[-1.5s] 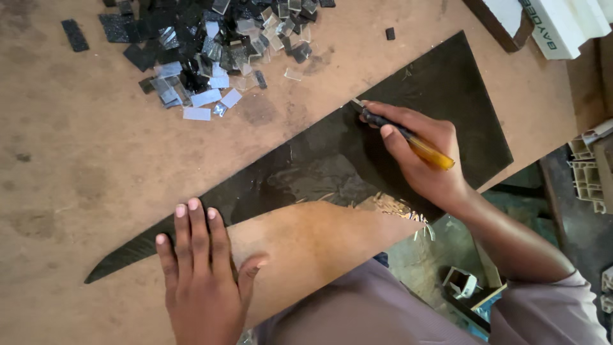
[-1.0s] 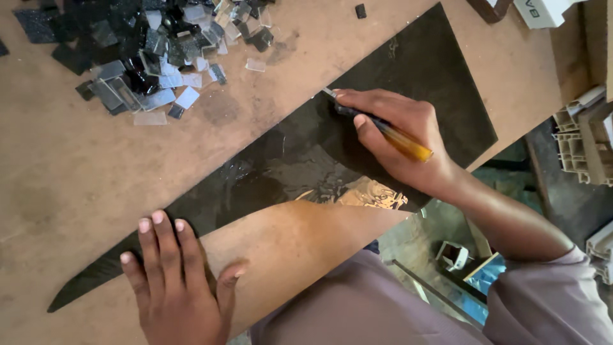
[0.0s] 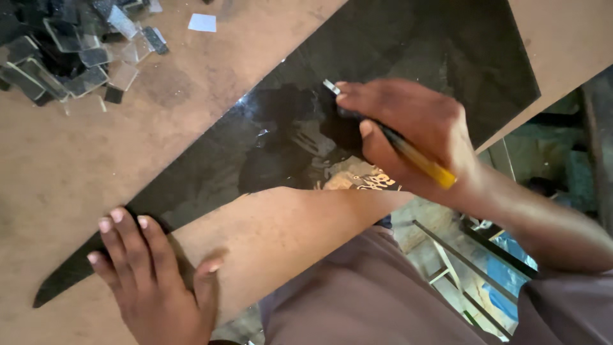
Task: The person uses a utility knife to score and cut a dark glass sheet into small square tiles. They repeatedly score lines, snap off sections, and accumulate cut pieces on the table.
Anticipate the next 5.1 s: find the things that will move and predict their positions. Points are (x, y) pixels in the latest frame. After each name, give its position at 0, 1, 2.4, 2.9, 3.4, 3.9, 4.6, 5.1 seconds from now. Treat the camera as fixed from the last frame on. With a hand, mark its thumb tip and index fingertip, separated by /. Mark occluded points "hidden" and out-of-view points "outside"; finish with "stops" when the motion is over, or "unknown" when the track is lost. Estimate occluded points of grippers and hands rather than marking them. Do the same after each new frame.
yellow-handled glass cutter: (398, 144) (467, 240) (446, 213) (484, 201) (484, 198) (471, 200) (472, 207) (468, 213)
dark glass sheet: (330, 120) (330, 120) (383, 140) (381, 134) (380, 129) (382, 135) (383, 133) (377, 135)
left hand: (218, 252)/(143, 217) (221, 249)/(141, 212) (385, 279)/(342, 208) (375, 276)/(340, 212) (369, 258)/(340, 209) (374, 255)/(345, 213) (374, 248)/(344, 215) (373, 244)/(343, 218)
right hand: (368, 120)/(349, 97) (442, 220)/(428, 199) (446, 204)/(427, 208) (467, 188)/(449, 193) (463, 187)/(446, 195) (454, 190)/(441, 191) (451, 196)/(436, 194) (447, 197)/(435, 193)

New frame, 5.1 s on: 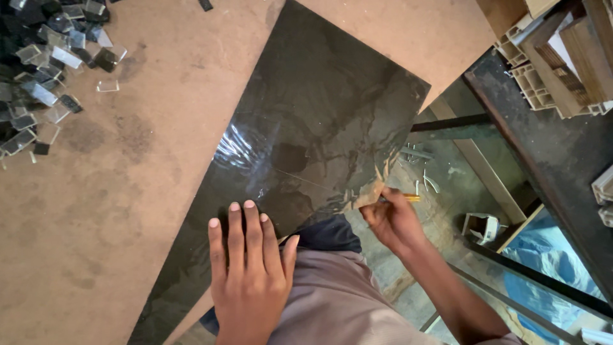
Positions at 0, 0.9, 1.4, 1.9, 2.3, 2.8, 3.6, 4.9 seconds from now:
yellow-handled glass cutter: (407, 198) (403, 196) (405, 199) (396, 169) (388, 183) (387, 182) (376, 184) (368, 174)
dark glass sheet: (300, 144) (302, 143) (300, 147) (289, 149) (290, 156) (294, 159) (282, 164) (283, 123)
left hand: (293, 235)/(260, 217) (295, 234)/(263, 214) (296, 233)/(266, 213) (339, 231)/(350, 235) (317, 212)/(327, 223) (318, 213)/(327, 234) (305, 212)/(314, 236) (313, 238)/(323, 254)
right hand: (386, 188)/(375, 187) (384, 183)/(371, 184) (381, 186)/(369, 186) (383, 160)/(374, 183) (357, 175)/(357, 182) (358, 179)/(361, 172) (344, 177)/(349, 189) (340, 168)/(344, 175)

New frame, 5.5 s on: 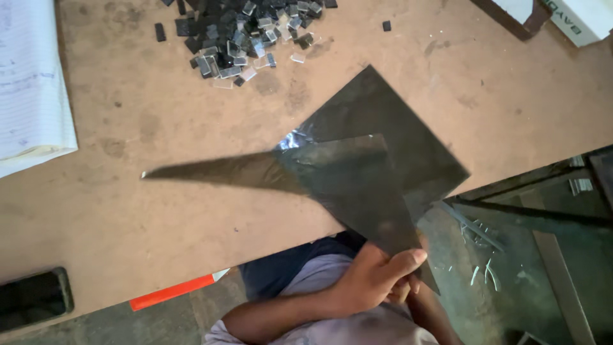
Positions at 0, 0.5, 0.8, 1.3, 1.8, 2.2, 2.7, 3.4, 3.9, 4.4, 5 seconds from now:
yellow-handled glass cutter: (456, 232) (442, 246) (461, 254) (387, 223) (469, 134) (344, 160) (354, 173) (365, 177) (377, 174) (385, 185) (347, 219)
dark glass sheet: (383, 139) (374, 158) (374, 159) (333, 169) (331, 178) (310, 182) (318, 175) (322, 174) (324, 174) (323, 165) (324, 152)
tapered dark glass offcut: (330, 182) (338, 147) (342, 144) (308, 137) (404, 97) (408, 87) stops
left hand: (418, 251)/(406, 284) (407, 209)/(405, 247) (423, 287)/(407, 259) (329, 264)/(331, 229) (309, 271)/(313, 238) (262, 280)/(262, 245) (288, 271)/(281, 233) (298, 269)/(304, 239) (290, 222)/(323, 187) (293, 218)/(315, 184) (289, 215)/(316, 170)
right hand: (388, 249)/(387, 254) (425, 231)/(408, 240) (445, 230)/(430, 230) (388, 219)/(371, 187) (470, 140)/(448, 118) (351, 166)/(329, 136) (351, 178)/(341, 156) (355, 167)/(355, 163) (360, 166)/(361, 163) (376, 171)/(360, 148) (327, 219)/(320, 200)

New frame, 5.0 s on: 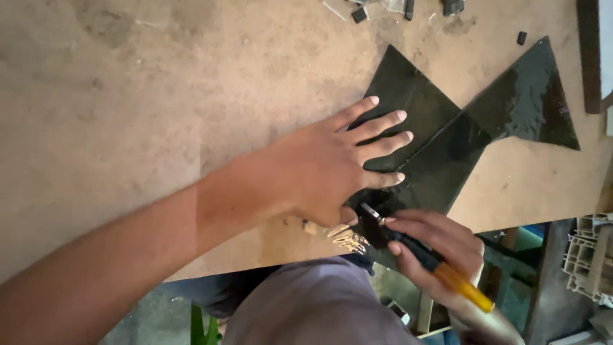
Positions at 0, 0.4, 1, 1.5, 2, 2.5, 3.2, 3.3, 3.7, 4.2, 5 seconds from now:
yellow-handled glass cutter: (431, 262) (426, 268) (422, 274) (435, 265) (427, 267) (426, 269) (434, 263) (433, 263) (436, 276) (436, 257) (449, 255)
left hand: (349, 223)/(401, 182) (349, 226)/(402, 177) (353, 219)/(402, 174) (351, 223)/(401, 173) (351, 227)/(401, 178) (353, 223)/(402, 175) (351, 227)/(400, 178) (354, 225)/(402, 177) (356, 226)/(400, 177) (358, 229)/(399, 178) (371, 228)/(403, 179)
right hand: (393, 244)/(396, 221) (388, 243)/(388, 223) (383, 240)/(381, 225) (396, 236)/(395, 218) (389, 238)/(388, 222) (392, 235)/(389, 220) (394, 232)/(393, 215) (396, 230)/(394, 214) (403, 236)/(400, 222) (399, 222)/(398, 207) (409, 222)/(409, 207)

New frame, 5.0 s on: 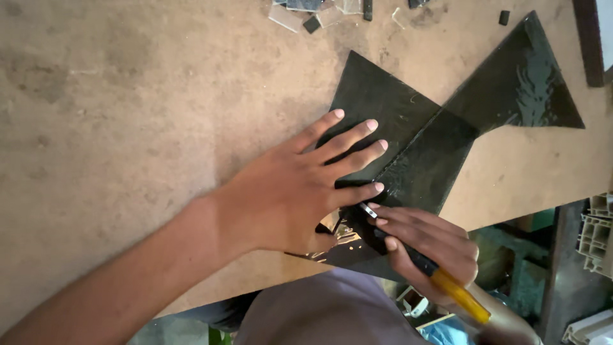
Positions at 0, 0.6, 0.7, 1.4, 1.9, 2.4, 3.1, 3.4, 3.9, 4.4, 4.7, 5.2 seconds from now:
yellow-handled glass cutter: (431, 268) (425, 267) (426, 270) (435, 262) (432, 264) (438, 256) (445, 275) (445, 252) (442, 248) (466, 263) (449, 238) (446, 245)
left hand: (347, 247)/(376, 189) (329, 245)/(374, 187) stops
right hand: (387, 234)/(386, 219) (384, 228)/(382, 213) (389, 232)/(385, 219) (392, 228)/(392, 214) (391, 229)/(391, 217) (398, 223)/(394, 211) (407, 236)/(405, 227) (406, 222)/(405, 210) (402, 211)/(401, 199) (424, 220)/(417, 212) (410, 205)/(408, 193) (407, 215)/(408, 203)

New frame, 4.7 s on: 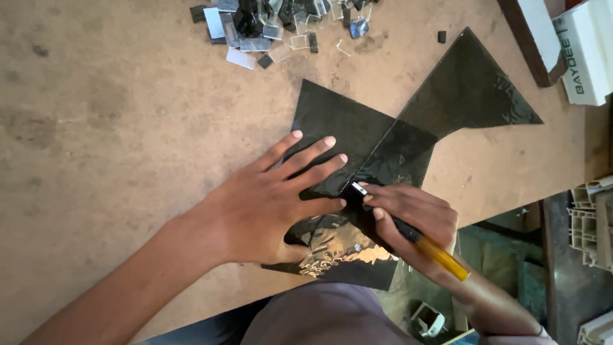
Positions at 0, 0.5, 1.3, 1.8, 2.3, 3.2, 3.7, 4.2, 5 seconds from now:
yellow-handled glass cutter: (415, 236) (415, 243) (422, 229) (438, 255) (429, 225) (427, 225) (449, 245) (432, 218) (447, 209)
left hand: (309, 257)/(344, 207) (311, 256)/(343, 206) (308, 260)/(347, 206) (308, 258)/(348, 206) (318, 249)/(340, 206) (318, 244)/(348, 194) stops
right hand: (377, 209)/(373, 198) (378, 219)/(376, 208) (383, 200)/(380, 189) (399, 227)/(395, 218) (392, 197)/(386, 188) (387, 195)/(385, 185) (408, 213)/(404, 201) (395, 189)/(393, 182) (407, 184)/(404, 177)

